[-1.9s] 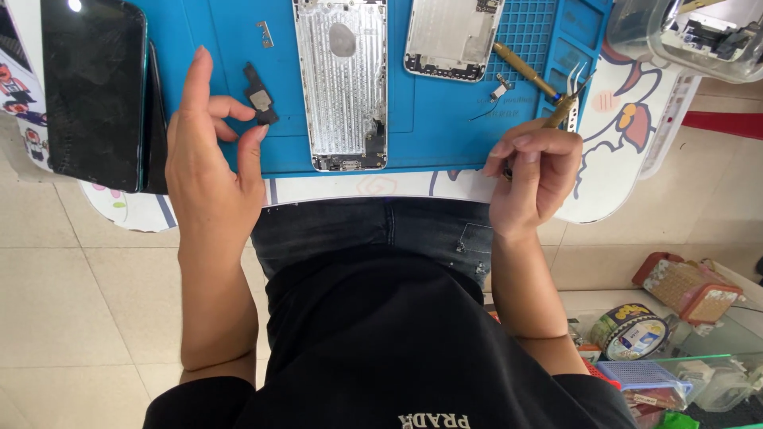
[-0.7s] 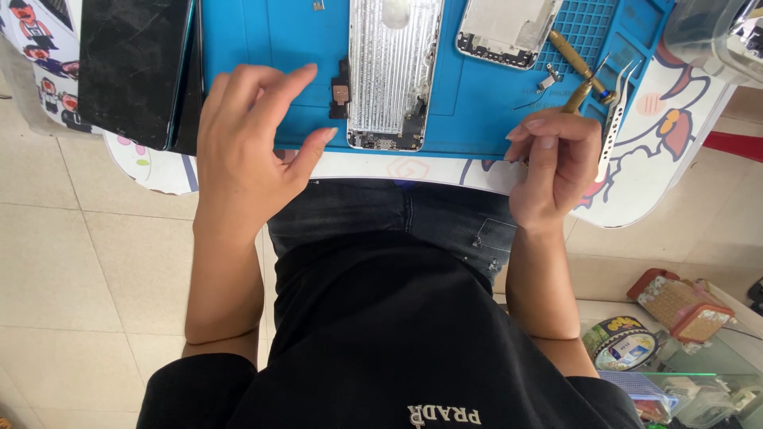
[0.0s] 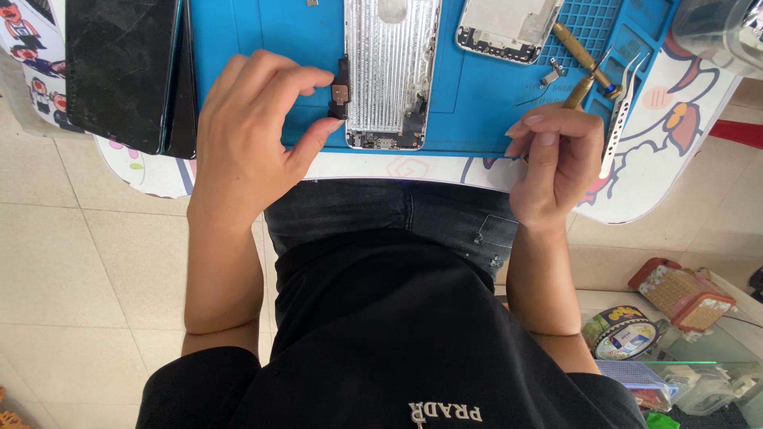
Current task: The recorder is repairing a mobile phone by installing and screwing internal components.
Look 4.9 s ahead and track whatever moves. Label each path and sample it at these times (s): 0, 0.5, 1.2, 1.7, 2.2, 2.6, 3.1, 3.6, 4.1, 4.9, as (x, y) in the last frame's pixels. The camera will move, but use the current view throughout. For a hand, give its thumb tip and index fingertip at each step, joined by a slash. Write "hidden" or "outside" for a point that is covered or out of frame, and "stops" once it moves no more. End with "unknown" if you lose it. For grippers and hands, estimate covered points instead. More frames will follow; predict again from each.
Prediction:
small black speaker module with silver plate: (340, 92) (346, 103) (399, 119) (401, 116) (401, 115) (412, 114) (411, 109) (398, 116) (401, 107) (403, 101)
gold precision screwdriver: (569, 106) (563, 108) (554, 109) (548, 109) (543, 114) (458, 62) (450, 51) (449, 63) stops
left hand: (331, 123)/(319, 89) (347, 122)/(321, 97) (394, 133)/(383, 122) (395, 140)/(390, 111) (401, 139)/(399, 89) (411, 138)/(407, 92) (410, 135)/(406, 86) (404, 144)/(406, 97) (404, 139)/(398, 95) (408, 127)/(406, 50)
right hand: (551, 124)/(539, 129) (544, 123)/(533, 129) (536, 128)/(525, 128) (530, 128)/(520, 129) (519, 131)/(499, 128) (428, 101)/(426, 83) (442, 94)/(431, 75) (436, 97)/(429, 81) stops

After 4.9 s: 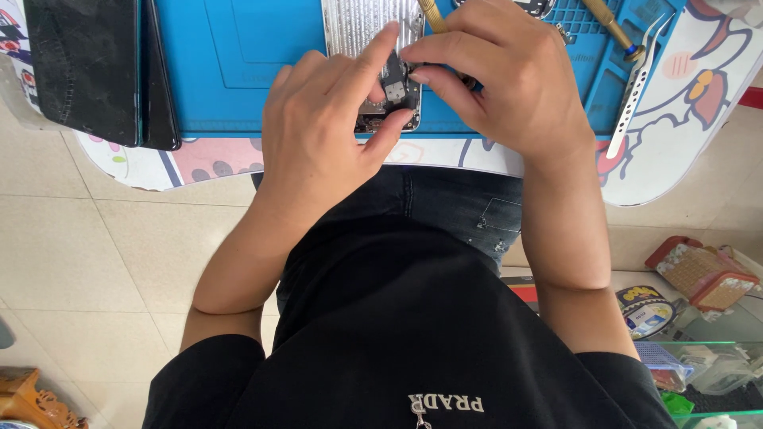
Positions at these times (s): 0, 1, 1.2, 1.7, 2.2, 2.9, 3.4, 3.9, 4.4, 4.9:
small black speaker module with silver plate: (395, 83) (431, 91) (431, 101) (422, 96) (419, 99) (417, 97) (417, 93) (416, 88) (419, 92) (421, 94)
gold precision screwdriver: (441, 33) (477, 38) (477, 40) (471, 45) (465, 47) (458, 54) (443, 87) (435, 76) (466, 63) (482, 57)
left hand: (402, 112)/(395, 24) (404, 116)/(409, 47) (392, 133)/(414, 93) (405, 106)/(397, 81) (405, 75)/(397, 82) (405, 70)/(401, 78) (403, 67)/(394, 74) (399, 63)/(402, 62) (412, 98)/(404, 91) (407, 121)/(412, 109)
right hand: (432, 79)/(424, 60) (441, 74)/(447, 63) (450, 79)/(444, 75) (443, 65)/(446, 77) (438, 75)/(440, 78) (426, 93)/(433, 86) (415, 127)/(413, 106) (411, 121)/(415, 104) (417, 120)/(444, 97) (413, 124)/(462, 95)

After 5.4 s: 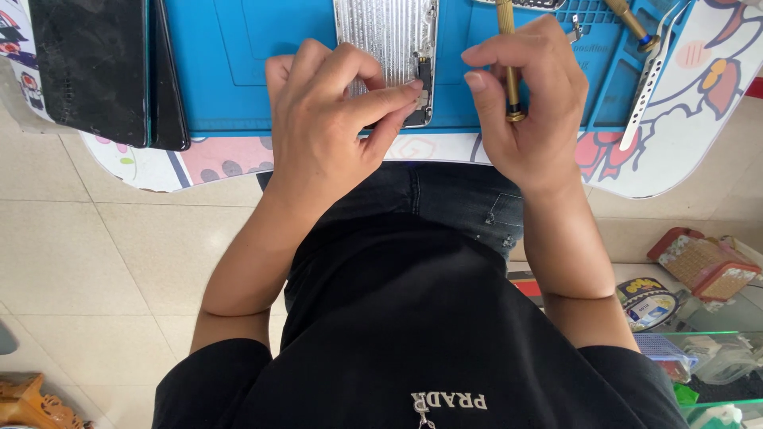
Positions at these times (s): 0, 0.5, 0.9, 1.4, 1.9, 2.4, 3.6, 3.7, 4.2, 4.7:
gold precision screwdriver: (508, 43) (508, 56) (533, 84) (545, 109) (536, 100) (507, 118) (493, 101) (479, 98) (462, 92) (506, 92)
left hand: (409, 104)/(413, 101) (414, 102)/(409, 105) (416, 98)/(409, 102) (406, 98)/(413, 100) (405, 106)/(412, 100) (406, 108)/(414, 101) (400, 108)/(411, 97) (400, 107)/(408, 98) (394, 109)/(405, 94) (393, 107)/(407, 95)
right hand: (474, 67)/(479, 54) (484, 70)/(487, 63) (520, 82)/(508, 61) (584, 131)/(515, 95) (519, 96)/(519, 83) (475, 114)/(484, 100) (432, 110)/(472, 127) (431, 111)/(459, 129) (429, 111)/(440, 122) (463, 101)/(462, 106)

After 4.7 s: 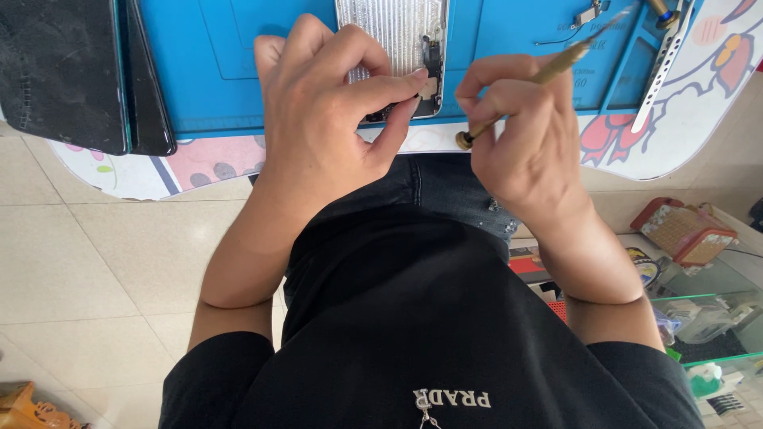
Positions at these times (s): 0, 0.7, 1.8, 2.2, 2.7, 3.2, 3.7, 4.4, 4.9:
gold precision screwdriver: (536, 81) (635, 85) (581, 110) (581, 117) (540, 129) (540, 130) (558, 133) (501, 145) (499, 147)
left hand: (410, 99)/(427, 87) (414, 95)/(428, 85) (419, 93)/(426, 82) (418, 92)/(432, 78) (417, 90)/(430, 79) (417, 91)/(424, 85) (416, 93)/(422, 89) (417, 89)/(412, 92) (410, 93)/(410, 90)
right hand: (484, 90)/(490, 98) (595, 104)/(594, 69) (557, 89)/(551, 96) (553, 98)/(560, 89) (520, 104)/(531, 102) (518, 105)/(529, 106) (517, 117)/(532, 103) (455, 117)/(464, 113) (453, 117)/(461, 115)

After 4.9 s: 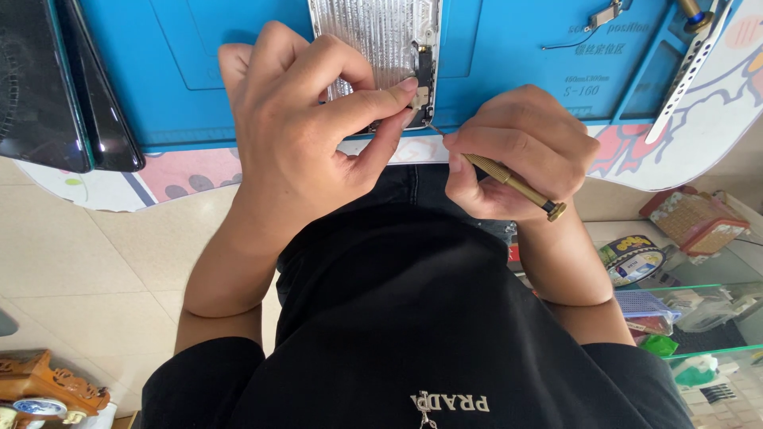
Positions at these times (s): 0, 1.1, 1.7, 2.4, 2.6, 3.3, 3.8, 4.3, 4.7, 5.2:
gold precision screwdriver: (498, 172) (495, 174) (511, 160) (505, 156) (504, 160) (476, 177) (460, 187) (474, 161) (464, 191) (449, 186)
left hand: (401, 110)/(400, 109) (399, 113)/(401, 109) (399, 112)/(397, 111) (398, 112)/(399, 108) (399, 111)/(398, 112) (399, 118)/(402, 118) (394, 126)/(402, 122) (398, 121)/(401, 122) (397, 123)/(399, 126) (391, 125)/(389, 131)
right hand: (449, 136)/(458, 135) (452, 136)/(454, 137) (457, 130)/(467, 126) (452, 126)/(462, 124) (453, 129)/(461, 126) (424, 150)/(432, 140) (414, 170)/(452, 136) (413, 151)/(502, 110) (431, 190)/(460, 186) (437, 198)/(444, 175)

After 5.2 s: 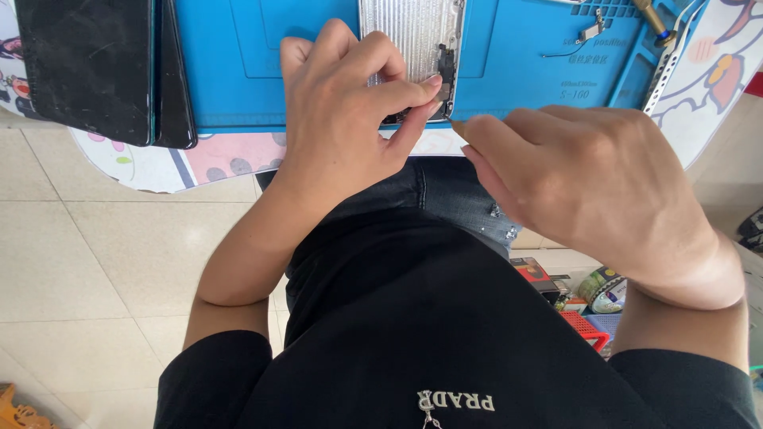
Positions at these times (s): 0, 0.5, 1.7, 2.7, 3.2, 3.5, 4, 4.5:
gold precision screwdriver: (483, 143) (482, 146) (500, 146) (505, 147) (532, 125) (550, 107) (543, 108) (537, 109)
left hand: (428, 99)/(427, 103) (429, 101)/(429, 105) (429, 94)/(424, 102) (432, 98)/(429, 100) (426, 109)/(438, 94) (429, 103)/(435, 102) (406, 107)/(428, 94) (414, 122)/(434, 100)
right hand: (471, 155)/(479, 133) (464, 158)/(524, 162) (471, 144)/(511, 144) (471, 126)/(488, 130) (508, 114)/(524, 108) (535, 96)/(553, 92) (531, 101)/(547, 96) (527, 102)/(539, 95)

